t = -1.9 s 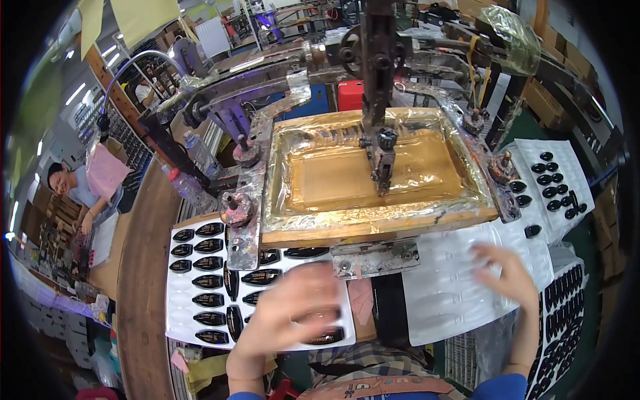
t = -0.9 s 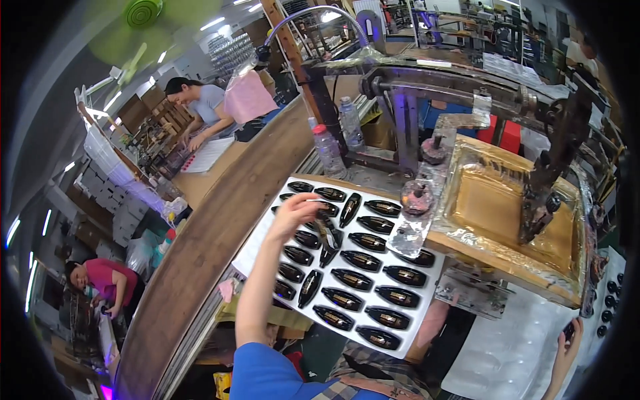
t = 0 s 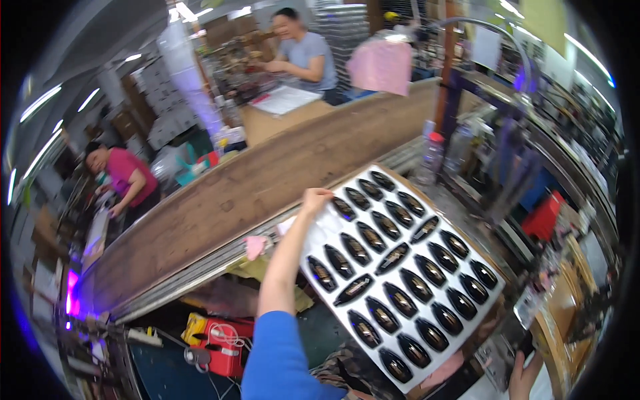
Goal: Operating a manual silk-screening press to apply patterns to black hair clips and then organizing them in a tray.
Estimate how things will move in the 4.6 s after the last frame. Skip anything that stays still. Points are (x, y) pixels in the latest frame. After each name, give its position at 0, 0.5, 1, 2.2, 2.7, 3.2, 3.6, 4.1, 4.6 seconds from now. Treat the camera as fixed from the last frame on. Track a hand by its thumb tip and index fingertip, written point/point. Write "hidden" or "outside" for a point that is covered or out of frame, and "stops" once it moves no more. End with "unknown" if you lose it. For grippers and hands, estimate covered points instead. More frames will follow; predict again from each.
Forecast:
glossy black oval piece: (526, 345) hidden hidden hidden hidden (386, 236) (326, 216) stops
glossy black oval piece: hidden hidden hidden hidden (529, 397) (519, 368) hidden hidden hidden
left hand: (331, 196)/(331, 195) (325, 193)/(324, 193) (403, 305)/(410, 296) (478, 301)/(484, 293) (521, 275)/(525, 260) (367, 205)/(370, 203) (314, 191)/(308, 202) (323, 195)/(307, 200) (481, 279)/(492, 271)
right hand: (519, 356)/(537, 341) (518, 354)/(532, 342) (510, 355)/(519, 344) unknown

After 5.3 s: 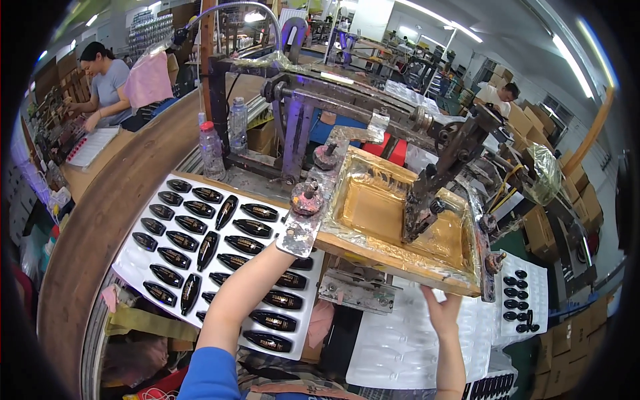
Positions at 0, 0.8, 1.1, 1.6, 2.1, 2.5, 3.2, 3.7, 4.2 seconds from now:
glossy black oval piece: hidden hidden hidden hidden hidden (290, 303) (292, 353) (288, 355) (283, 353)
left hand: (325, 209)/(327, 193) (122, 240)/(119, 239) (126, 239)/(124, 235) (313, 238)/(316, 225) (322, 227)/(325, 215) (282, 276)/(280, 257) (260, 350)/(259, 336) (256, 347)/(253, 333) (251, 339)/(252, 329)
right hand: (425, 290)/(432, 279) (435, 307)/(449, 286) (443, 334)/(452, 317) (426, 349)/(418, 340) (420, 362)/(409, 356) (340, 364)/(368, 339) (329, 372)/(349, 352) (325, 369)/(343, 349) (318, 371)/(338, 351)

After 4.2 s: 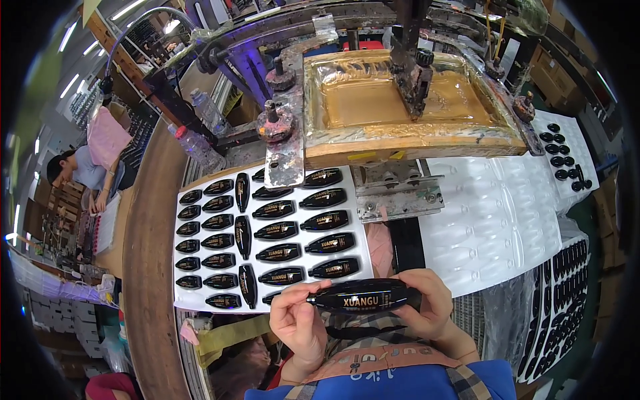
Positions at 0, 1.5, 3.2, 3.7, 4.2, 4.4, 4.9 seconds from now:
white molded tray of printed black pieces: (258, 238) (258, 238) (220, 249) (164, 284) (144, 321) (143, 335) (136, 331)
glossy black oval piece: (187, 246) (187, 246) (175, 253) (144, 296) (143, 349) (148, 368) (153, 368)
glossy black oval piece: (187, 264) (187, 264) (175, 269) (146, 309) (148, 358) (154, 376) (162, 373)
glossy black oval piece: (189, 282) (189, 282) (174, 287) (148, 322) (152, 368) (159, 384) (170, 379)
glossy black oval piece: (362, 296) (268, 290) (178, 304) (148, 338) (155, 379) (163, 393) (175, 385)
left hand: (306, 304)/(303, 293) (228, 292)/(214, 279) (164, 301)/(170, 295) (143, 339)/(147, 332) (158, 386)/(159, 380) outside/(169, 397) (183, 396)/(181, 389)
right hand: (392, 306)/(401, 275) (373, 307)/(376, 277) (357, 289)/(362, 276) (282, 278)/(277, 277) (208, 283)/(206, 283) (191, 289)/(190, 290) (174, 277)/(177, 269)

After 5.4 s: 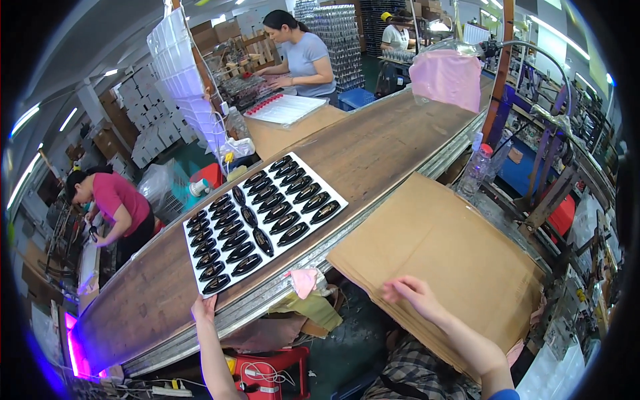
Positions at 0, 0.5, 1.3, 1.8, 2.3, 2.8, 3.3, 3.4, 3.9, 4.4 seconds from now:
white molded tray of printed black pieces: (252, 218) (255, 223) (258, 238) (252, 239) (247, 247) (386, 269) stops
empty white molded tray: (555, 378) (555, 378) (555, 378) (555, 378) (555, 378) (555, 378) (550, 391) (550, 389) hidden hidden
glossy black oval piece: (204, 248) (202, 253) (198, 262) (196, 261) (193, 273) hidden hidden hidden hidden hidden
glossy black oval piece: (208, 259) (205, 263) (199, 271) (198, 271) (195, 286) hidden hidden hidden hidden hidden
glossy black oval piece: (211, 271) (208, 275) (202, 282) (201, 280) (197, 291) hidden hidden hidden hidden hidden
glossy black oval piece: (216, 284) (212, 282) (207, 294) (205, 294) (200, 300) hidden hidden hidden hidden hidden
left hand: (200, 294)/(206, 289) (199, 296)/(200, 291) (259, 272)/(258, 271) (253, 271)/(253, 271) (247, 276)/(248, 278) (302, 290)/(300, 284) (502, 383)/(508, 380) (507, 395)/(513, 392) (527, 395)/(537, 386) outside/(554, 374)
right hand: (399, 283)/(387, 284) (472, 350)/(463, 346) (502, 382)/(498, 377) (493, 375)/(490, 369) (483, 376)/(480, 371) (485, 381)/(478, 377) outside outside outside outside

